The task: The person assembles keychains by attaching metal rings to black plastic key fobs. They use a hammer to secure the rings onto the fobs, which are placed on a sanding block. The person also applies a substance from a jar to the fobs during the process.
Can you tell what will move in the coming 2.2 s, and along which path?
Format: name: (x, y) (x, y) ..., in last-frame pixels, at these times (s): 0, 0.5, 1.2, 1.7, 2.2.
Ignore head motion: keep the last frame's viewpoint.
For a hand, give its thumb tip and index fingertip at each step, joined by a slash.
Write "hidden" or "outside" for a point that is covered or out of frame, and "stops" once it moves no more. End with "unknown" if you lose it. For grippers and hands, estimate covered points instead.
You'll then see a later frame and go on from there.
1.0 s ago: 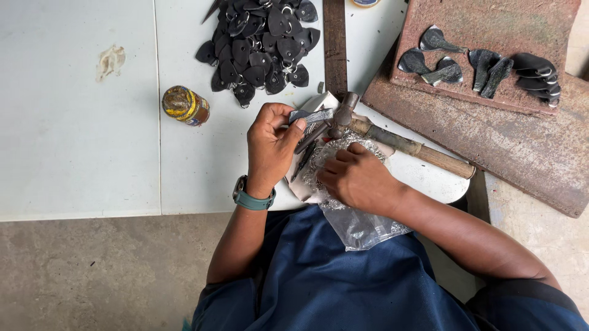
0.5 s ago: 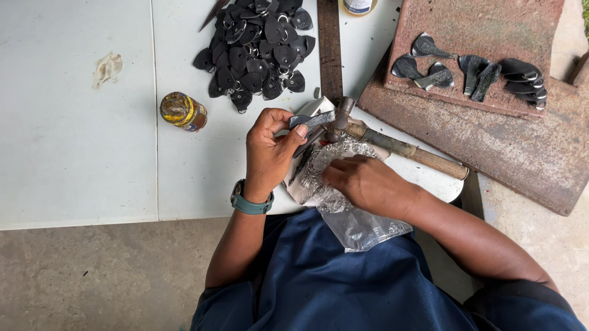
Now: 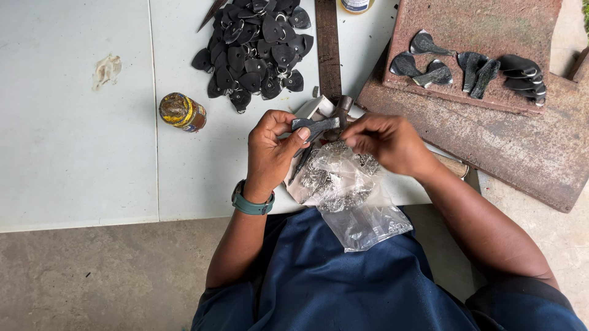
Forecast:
black leather key fob strip: (315, 126) (334, 124) (343, 130) stops
small metal key ring: hidden (360, 121) (348, 131) hidden hidden
left hand: (306, 129)/(299, 121) (320, 128)/(312, 122) (334, 131)/(334, 121) (330, 119)/(344, 125) (334, 123)/(347, 131)
right hand: (349, 145)/(342, 140) (383, 119)/(365, 110) (371, 133)/(354, 119) (358, 134)/(358, 115) (357, 139)/(360, 119)

